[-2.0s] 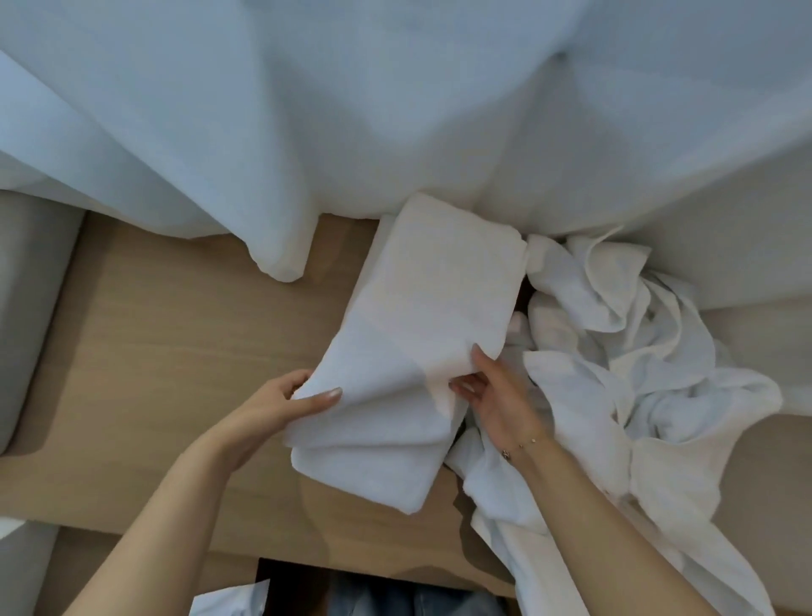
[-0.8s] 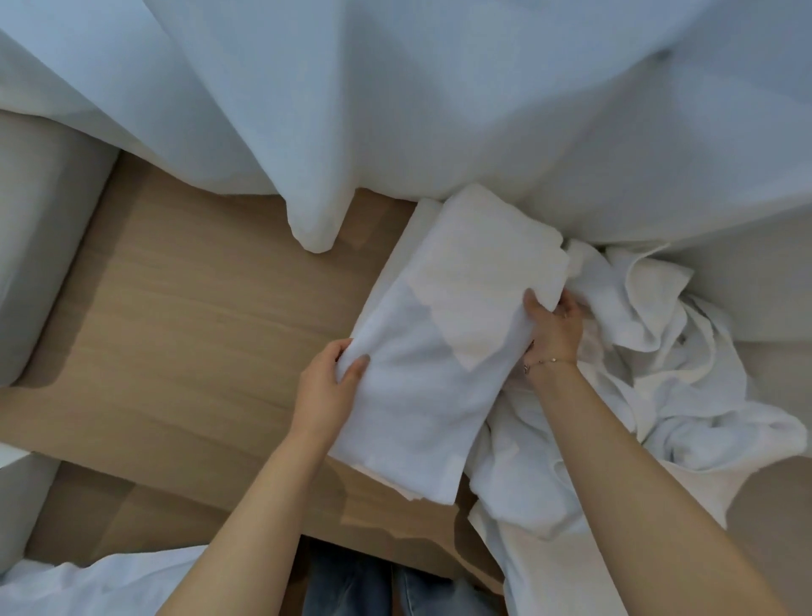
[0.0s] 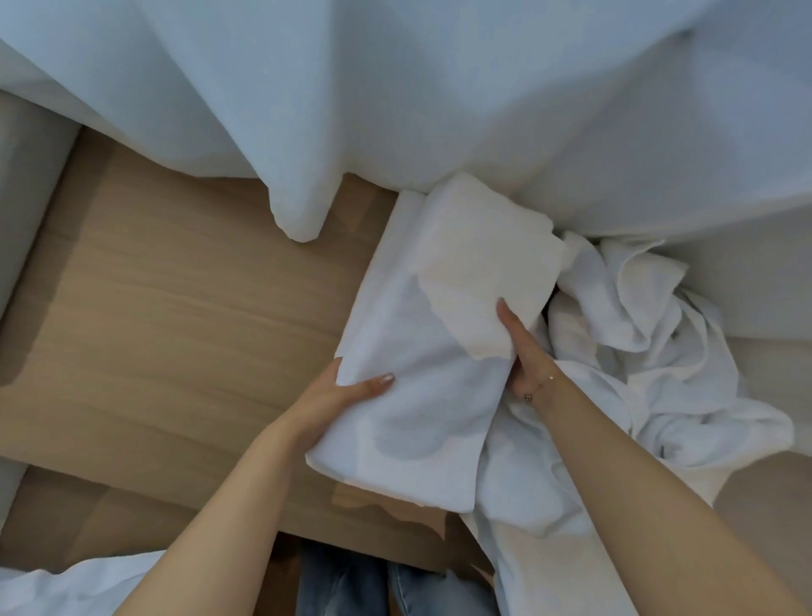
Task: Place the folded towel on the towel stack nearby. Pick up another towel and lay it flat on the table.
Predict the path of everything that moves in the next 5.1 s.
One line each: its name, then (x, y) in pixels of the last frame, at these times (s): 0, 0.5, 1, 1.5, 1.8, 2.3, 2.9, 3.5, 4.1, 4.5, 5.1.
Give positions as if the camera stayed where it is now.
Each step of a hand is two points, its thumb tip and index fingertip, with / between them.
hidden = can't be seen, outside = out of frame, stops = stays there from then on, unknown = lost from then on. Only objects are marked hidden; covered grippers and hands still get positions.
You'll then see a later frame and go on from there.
folded white towel: (438, 340) (429, 328) (430, 327) (419, 350) (419, 350) (419, 350) (419, 350) (419, 350) (419, 350) (419, 350) hidden
white towel with label: (601, 400) (601, 400) (601, 400) (601, 400) (601, 400) (695, 498) hidden hidden hidden hidden hidden
left hand: (395, 379)/(382, 358) (384, 395)/(370, 359) (426, 318)/(408, 258) (483, 341)/(482, 296) (644, 425)/(597, 378) (686, 449)/(680, 457) unknown
right hand: (492, 297)/(478, 307) (472, 308)/(485, 293) (502, 295)/(524, 272) (590, 355)/(583, 321) (750, 492)/(742, 461) (679, 544)/(699, 477) outside unknown

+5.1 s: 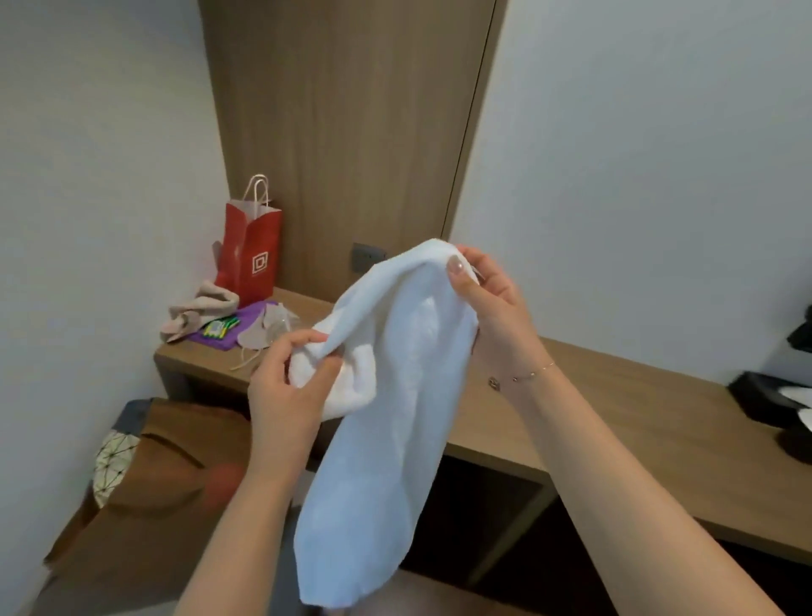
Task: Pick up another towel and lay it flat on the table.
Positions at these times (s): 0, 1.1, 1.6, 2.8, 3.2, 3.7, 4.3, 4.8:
white towel with label: (393, 400) (728, 300) (655, 378) (655, 402) (657, 396) (651, 397) (648, 398) (637, 396)
left hand: (339, 355)/(330, 341) (693, 258)/(691, 253) (591, 352)/(594, 344) (570, 372)/(572, 365) (578, 360)/(578, 357) (597, 382)/(612, 377) (596, 381)/(599, 379) (561, 401)/(567, 395)
right hand: (449, 262)/(442, 256) (786, 237)/(787, 233) (664, 366)/(657, 363) (635, 400)/(637, 386) (641, 393)/(631, 394) (638, 407)/(627, 398) (655, 403)/(651, 401) (628, 409)/(624, 399)

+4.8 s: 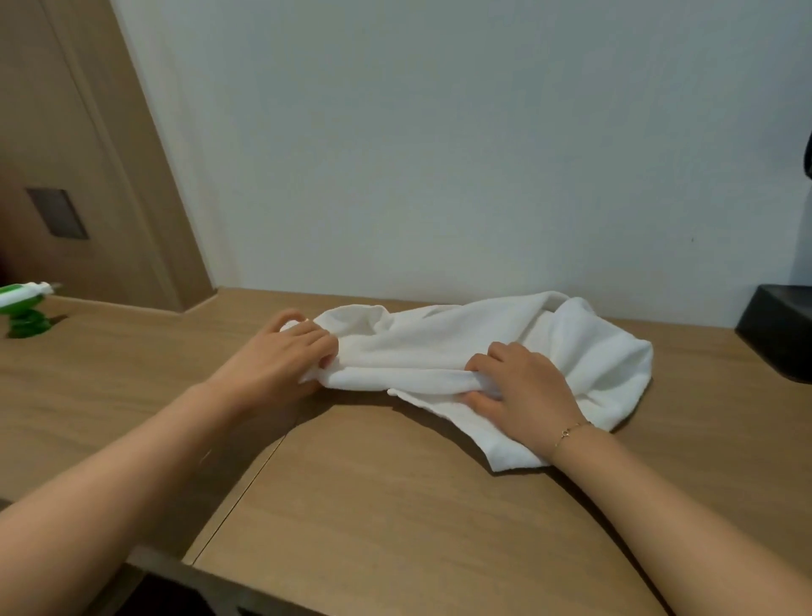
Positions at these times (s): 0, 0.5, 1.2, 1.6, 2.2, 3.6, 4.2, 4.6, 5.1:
white towel with label: (488, 356) (478, 346) (435, 375) (384, 396) (331, 378) (285, 384) (248, 360) (278, 360) (262, 364)
left hand: (322, 384)/(322, 368) (283, 377)/(286, 364) (318, 383)/(312, 347) (251, 380)/(248, 359) (165, 344)/(173, 371) (141, 376)/(131, 353) (345, 361)/(347, 325) (361, 351)/(357, 372) (288, 310)/(303, 328)
right hand: (458, 382)/(462, 366) (512, 363)/(490, 358) (411, 454)/(402, 442) (341, 339)/(355, 307) (323, 236)/(338, 245) (232, 308)/(237, 293) (445, 335)/(438, 332) (419, 378)/(432, 361) (406, 318)/(386, 310)

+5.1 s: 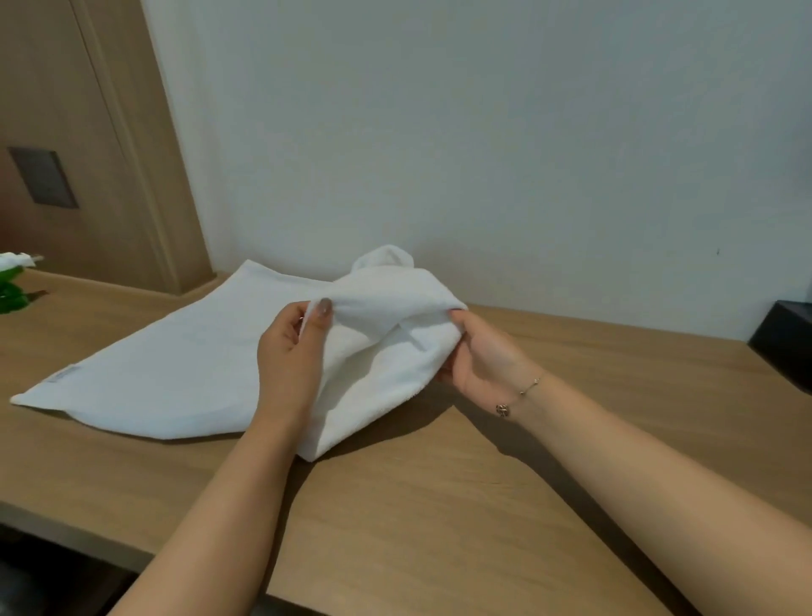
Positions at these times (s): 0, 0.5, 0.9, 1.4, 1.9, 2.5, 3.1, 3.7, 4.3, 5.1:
white towel with label: (285, 356) (288, 354) (324, 357) (374, 371) (394, 361) (413, 367) (417, 394) (446, 403) (439, 423) (449, 431)
left hand: (323, 298)/(335, 319) (306, 301)/(317, 322) (348, 319)/(350, 358) (367, 335)/(369, 376) (538, 375)/(498, 360) (549, 345)/(530, 329) (683, 468)/(691, 470) (583, 455)/(523, 382) (530, 410)/(504, 368) (390, 460)/(375, 408)
right hand: (442, 314)/(419, 305) (440, 246)/(446, 255) (493, 385)/(483, 366) (643, 408)/(620, 387) (686, 427)/(689, 457) (683, 388)/(682, 409) (734, 395)/(716, 393) (727, 388)/(725, 359) (764, 575)/(708, 458) (482, 437)/(502, 388)

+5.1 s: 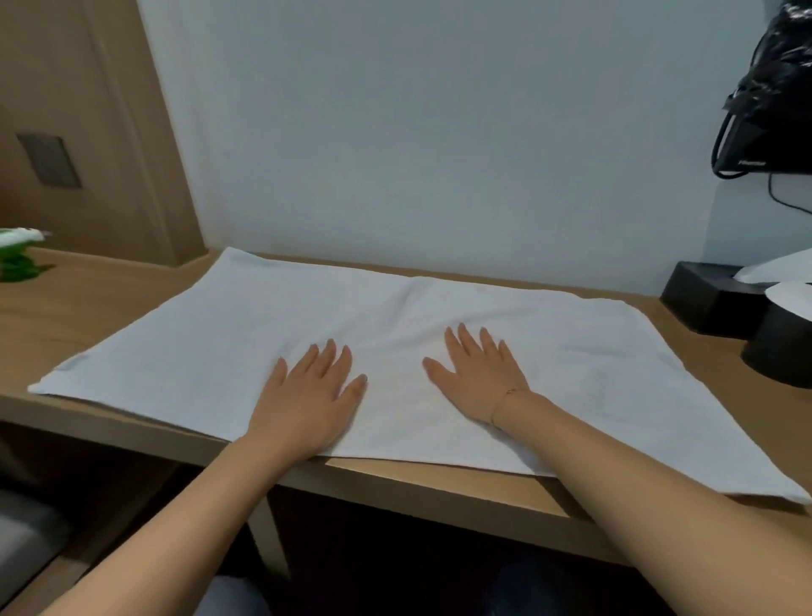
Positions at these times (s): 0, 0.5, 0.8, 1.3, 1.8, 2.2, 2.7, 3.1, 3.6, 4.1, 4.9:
white towel with label: (406, 362) (400, 364) (391, 360) (388, 366) (382, 357) (369, 359) (363, 358) (384, 352) (387, 359) (382, 359) (388, 348)
left hand: (356, 375)/(346, 342) (240, 358)/(248, 334) (170, 354)/(169, 329) (356, 284)/(356, 269) (319, 280)/(317, 266) (274, 276)/(276, 264) (242, 273)/(237, 263) (344, 264)/(347, 262) (440, 304)/(434, 287) (444, 306)/(440, 288) (507, 336)/(499, 313)
right hand: (429, 361)/(449, 328) (325, 377)/(347, 338) (324, 377)/(351, 337) (411, 294)/(409, 281) (399, 311)/(411, 287) (399, 312)/(410, 287) (397, 311)/(409, 286) (434, 286)/(432, 273) (501, 312)/(503, 299) (558, 310)/(565, 295) (642, 401)/(640, 358)

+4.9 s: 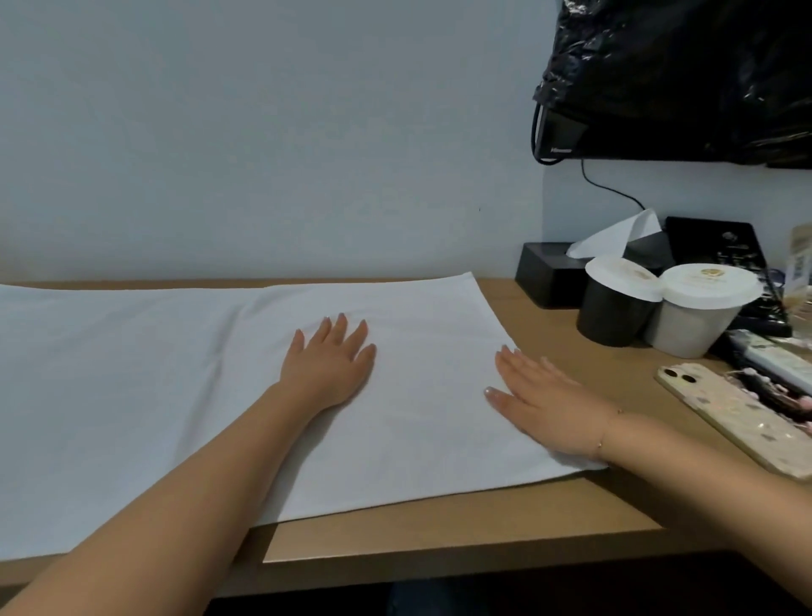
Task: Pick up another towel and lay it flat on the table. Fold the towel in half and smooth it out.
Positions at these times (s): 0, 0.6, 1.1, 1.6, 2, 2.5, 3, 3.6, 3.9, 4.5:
white towel with label: (222, 387) (233, 379) (258, 368) (277, 366) (303, 371) (286, 386) (227, 397) (208, 400) (227, 401) (227, 384)
left hand: (368, 345)/(362, 319) (425, 302)/(423, 309) (503, 311)/(479, 312) (491, 298)/(496, 300) (482, 212)/(488, 213) (268, 206)/(276, 207) (193, 320)/(197, 325) (201, 442)/(131, 497) (176, 451)/(120, 494) (137, 381)/(113, 426)
right hand: (493, 392)/(491, 348) (557, 411)/(564, 414) (541, 427)/(576, 430) (567, 398)/(582, 406) (619, 310)/(595, 296) (338, 312)/(320, 290) (180, 443)/(187, 426) (220, 307)/(228, 310) (174, 330)/(203, 300) (249, 208)/(246, 214)

